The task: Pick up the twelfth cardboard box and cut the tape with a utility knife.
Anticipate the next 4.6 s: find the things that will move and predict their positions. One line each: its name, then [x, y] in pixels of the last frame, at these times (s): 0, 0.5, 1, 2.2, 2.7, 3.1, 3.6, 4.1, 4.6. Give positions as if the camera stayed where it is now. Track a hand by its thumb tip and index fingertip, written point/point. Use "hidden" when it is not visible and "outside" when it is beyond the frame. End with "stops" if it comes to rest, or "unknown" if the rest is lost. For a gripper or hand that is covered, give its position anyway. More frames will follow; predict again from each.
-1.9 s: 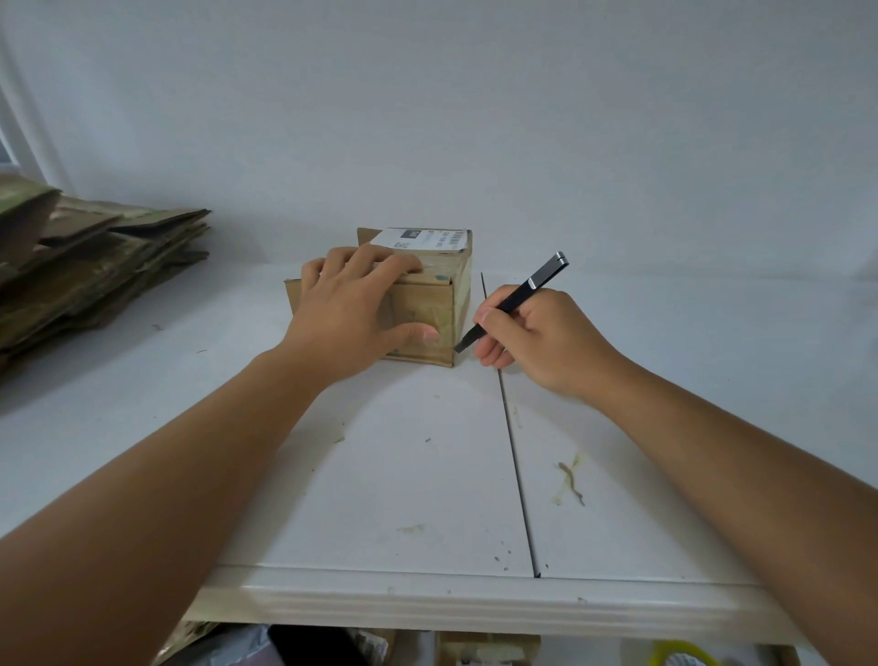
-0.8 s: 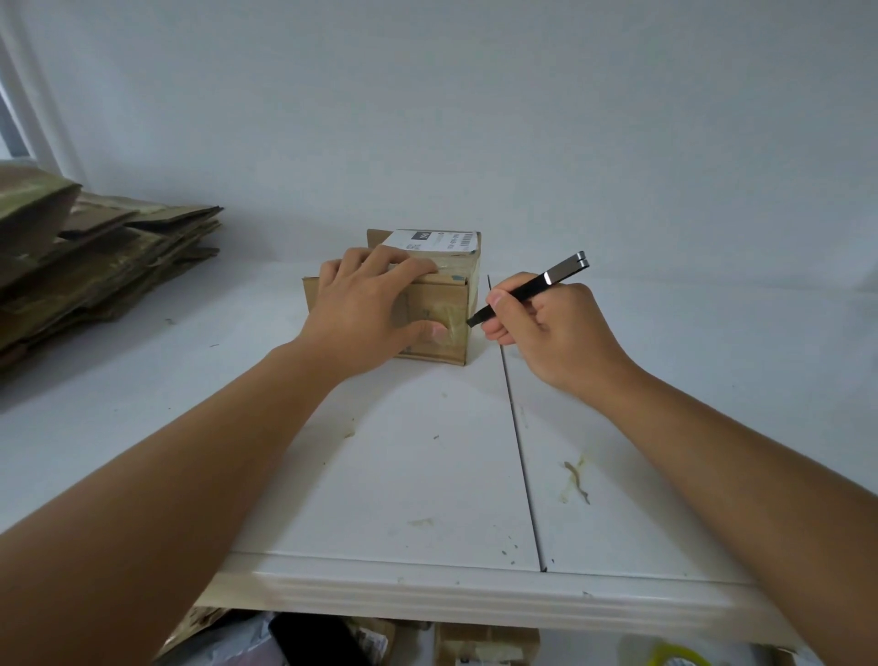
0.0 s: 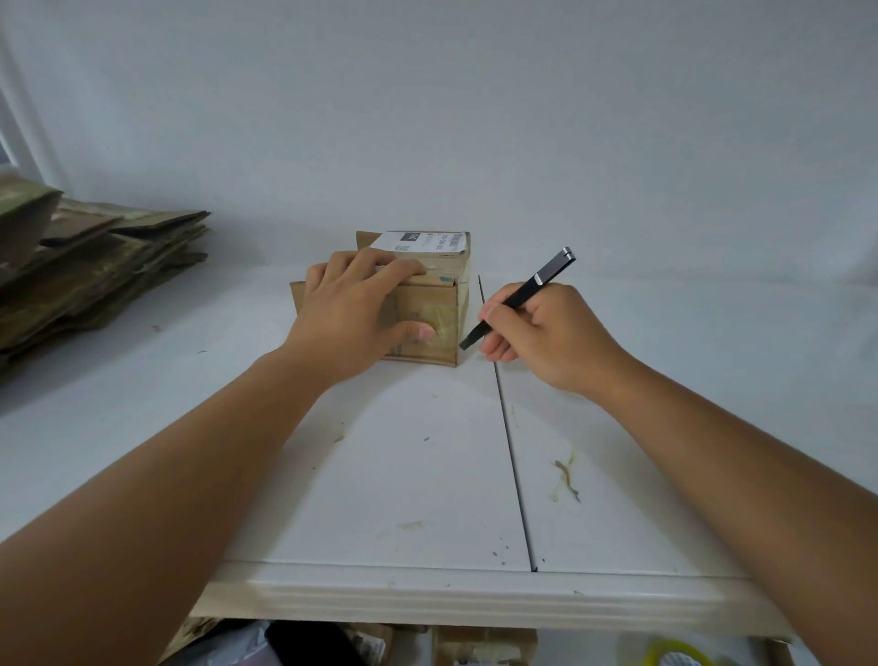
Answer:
small taped cardboard box: [405, 297] [403, 296] [402, 296] [420, 295] stops
black utility knife: [517, 298] [505, 303] [522, 272] [548, 272] [553, 272] [550, 273] [551, 273] [547, 277] [564, 271]
left hand: [430, 327]/[418, 269] [432, 327]/[418, 267] [427, 329]/[421, 264] [408, 330]/[404, 274] [413, 340]/[405, 277] [410, 334]/[403, 274] [400, 331]/[400, 274] [409, 340]/[397, 276] [377, 338]/[390, 266]
right hand: [489, 309]/[482, 329] [475, 312]/[471, 333] [488, 267]/[480, 296] [515, 273]/[502, 293] [517, 273]/[506, 291] [515, 274]/[505, 296] [515, 275]/[505, 296] [513, 278]/[504, 300] [533, 273]/[522, 296]

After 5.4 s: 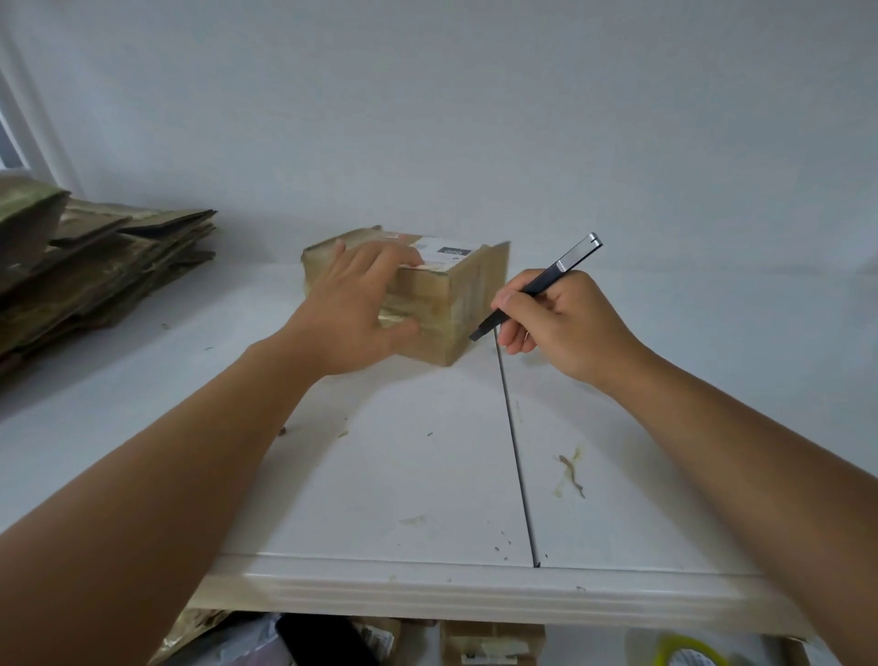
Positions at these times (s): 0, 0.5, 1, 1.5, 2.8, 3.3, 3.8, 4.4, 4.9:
small taped cardboard box: [414, 293] [421, 296] [419, 294] [421, 293] [406, 292] [406, 294] [406, 294] [396, 293] [396, 290]
black utility knife: [536, 287] [514, 302] [501, 310] [499, 313] [545, 251] [545, 263] [507, 341] [489, 366] [484, 337]
left hand: [414, 323]/[417, 268] [439, 304]/[422, 265] [434, 304]/[418, 268] [427, 297]/[419, 269] [367, 306]/[424, 255] [425, 298]/[412, 264] [417, 298]/[411, 262] [391, 297]/[408, 243] [340, 258]/[343, 250]
right hand: [502, 296]/[496, 317] [478, 311]/[472, 326] [469, 321]/[463, 338] [467, 322]/[461, 340] [505, 246]/[492, 258] [515, 267]/[501, 243] [489, 322]/[461, 319] [480, 370]/[456, 366] [488, 343]/[463, 336]

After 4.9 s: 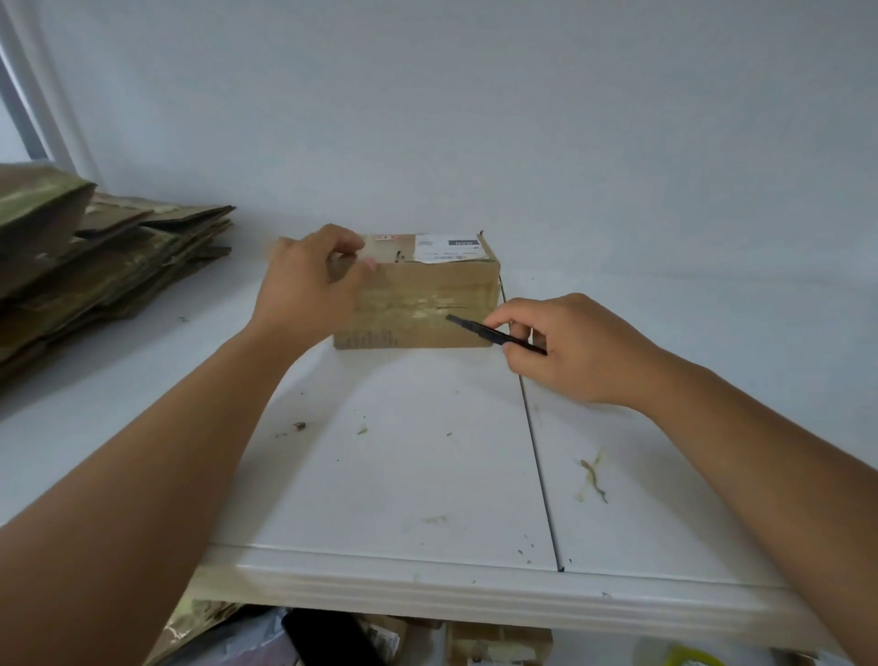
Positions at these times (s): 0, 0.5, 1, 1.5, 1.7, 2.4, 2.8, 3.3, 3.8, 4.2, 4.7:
small taped cardboard box: [416, 290] [474, 289] [482, 288] [483, 288] [484, 289] [486, 288] [486, 289] [468, 288] [455, 286] [445, 283] [440, 281]
black utility knife: [505, 339] [481, 331] [467, 325] [468, 325] [469, 325] [476, 322] [497, 317] [564, 311] [556, 311] stops
left hand: [362, 256]/[365, 248] [425, 350]/[433, 260] [432, 351]/[441, 259] [433, 345]/[441, 262] [430, 343]/[441, 263] [428, 335]/[448, 261] [425, 335]/[446, 262] [401, 327]/[425, 256] [379, 320]/[418, 249] [371, 321]/[403, 251] [358, 320]/[393, 250]
right hand: [508, 345]/[484, 337] [497, 336]/[469, 324] [498, 334]/[469, 317] [500, 333]/[467, 319] [501, 333]/[465, 318] [513, 332]/[463, 302] [529, 329]/[480, 294] [589, 314]/[556, 303] [578, 315]/[550, 306] stops

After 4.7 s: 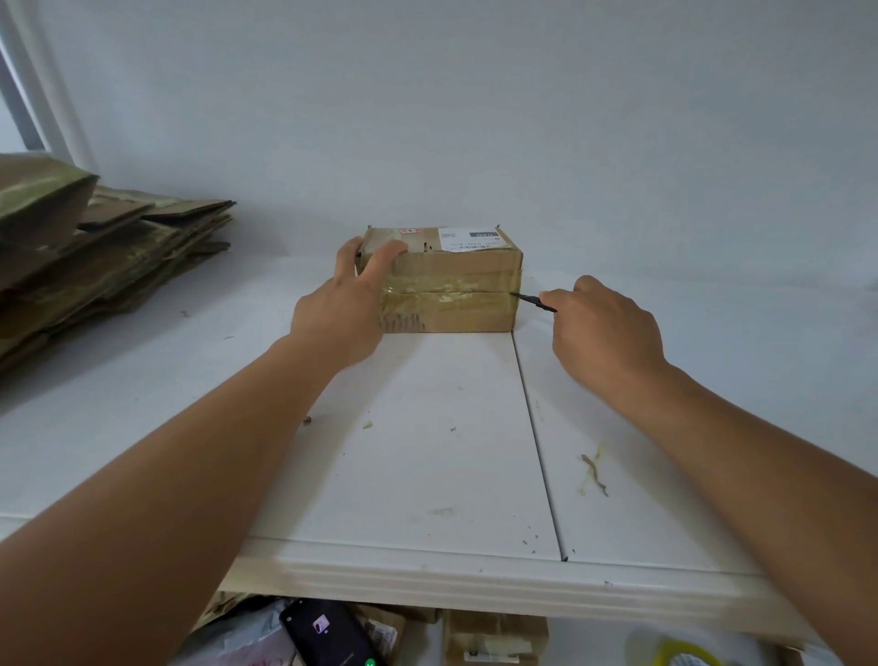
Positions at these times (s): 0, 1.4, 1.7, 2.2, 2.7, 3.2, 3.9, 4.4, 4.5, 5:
small taped cardboard box: [442, 279] [481, 288] [483, 288] [475, 263] [460, 254] [456, 283] [457, 288] [435, 288] [434, 288] [427, 289]
black utility knife: [553, 309] [515, 314] [511, 316] [533, 302] [539, 307] [543, 309] [527, 324] [519, 325] stops
left hand: [360, 316]/[396, 248] [420, 317]/[424, 249] [398, 313]/[422, 251] [418, 313]/[413, 260] [449, 305]/[426, 254] [452, 291]/[427, 264] [443, 288]/[438, 260] [453, 294]/[444, 262] [455, 291]/[445, 260] [447, 285]/[434, 259]
right hand: [581, 313]/[552, 307] [532, 321]/[498, 300] [523, 318]/[492, 300] [551, 303]/[515, 288] [546, 304]/[523, 283] [554, 303]/[529, 296] [542, 315]/[510, 326] [533, 315]/[505, 328] [531, 315]/[507, 331] [533, 318]/[516, 333]

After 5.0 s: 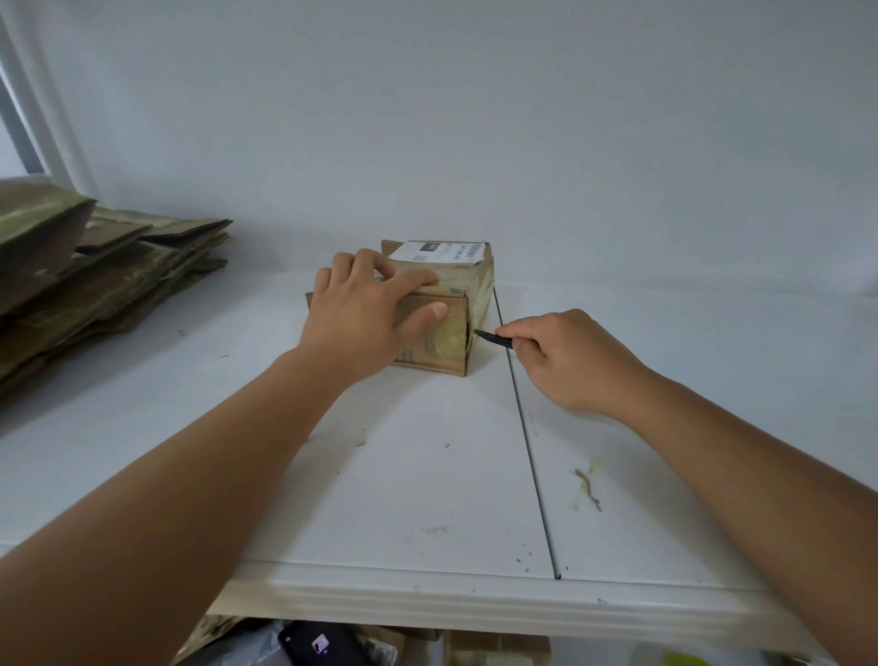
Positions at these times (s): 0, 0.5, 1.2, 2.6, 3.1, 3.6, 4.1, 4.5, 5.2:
small taped cardboard box: [421, 305] [414, 307] [411, 308] [456, 306] [460, 317] [442, 309] [450, 316] stops
black utility knife: [512, 343] [514, 344] [533, 320] [548, 275] [529, 324] [522, 331] [515, 349] [513, 364] [514, 343]
left hand: [440, 301]/[428, 275] [436, 286]/[432, 271] [431, 294]/[407, 293] [388, 255]/[391, 227] [421, 325]/[403, 221] [404, 293]/[379, 231] [410, 306]/[394, 219] [402, 295]/[380, 209] [373, 303]/[384, 251]
right hand: [525, 332]/[510, 347] [526, 332]/[501, 351] [544, 316]/[523, 320] [504, 310]/[540, 272] [499, 364]/[532, 265] [496, 349]/[517, 294] [502, 356]/[476, 280] [510, 369]/[485, 314] [496, 353]/[519, 276]

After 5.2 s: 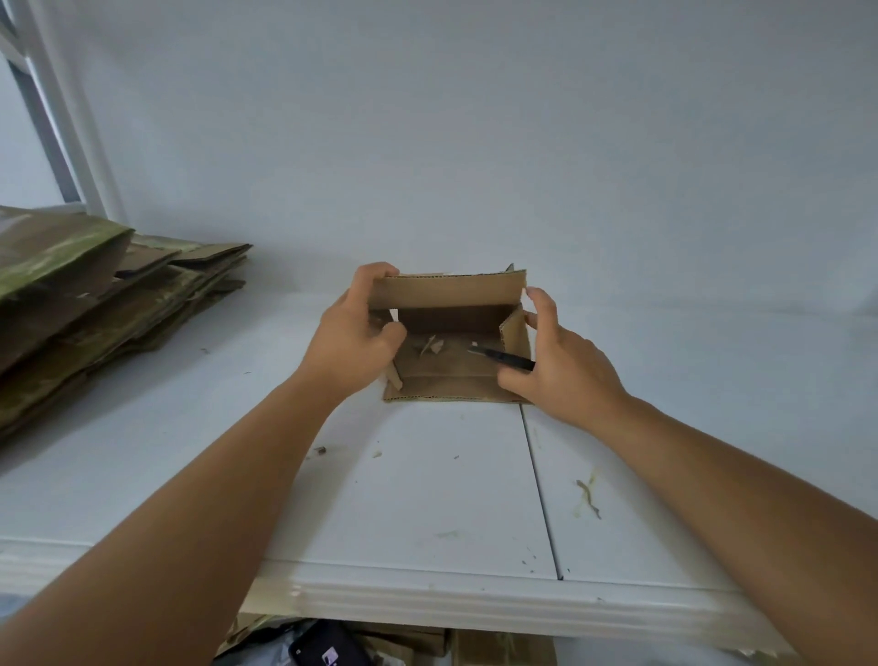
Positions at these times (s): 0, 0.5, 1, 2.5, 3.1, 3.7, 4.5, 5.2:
small taped cardboard box: [453, 336] [433, 331] [434, 337] [456, 371] [425, 335] [452, 323] [464, 321] [461, 331]
black utility knife: [519, 361] [531, 368] [539, 363] [590, 312] [569, 326] [562, 335] [571, 321] [564, 337]
left hand: [387, 324]/[397, 276] [346, 290]/[353, 327] [341, 332]/[360, 338] [451, 314]/[425, 344] [478, 345]/[441, 319] [389, 352]/[419, 306] [396, 335]/[409, 295] [444, 368]/[436, 319]
right hand: [501, 370]/[522, 298] [517, 372]/[501, 323] [499, 370]/[499, 339] [563, 306]/[564, 338] [548, 324]/[526, 308] [540, 337]/[530, 347] [558, 320]/[554, 334] [550, 342]/[517, 323]

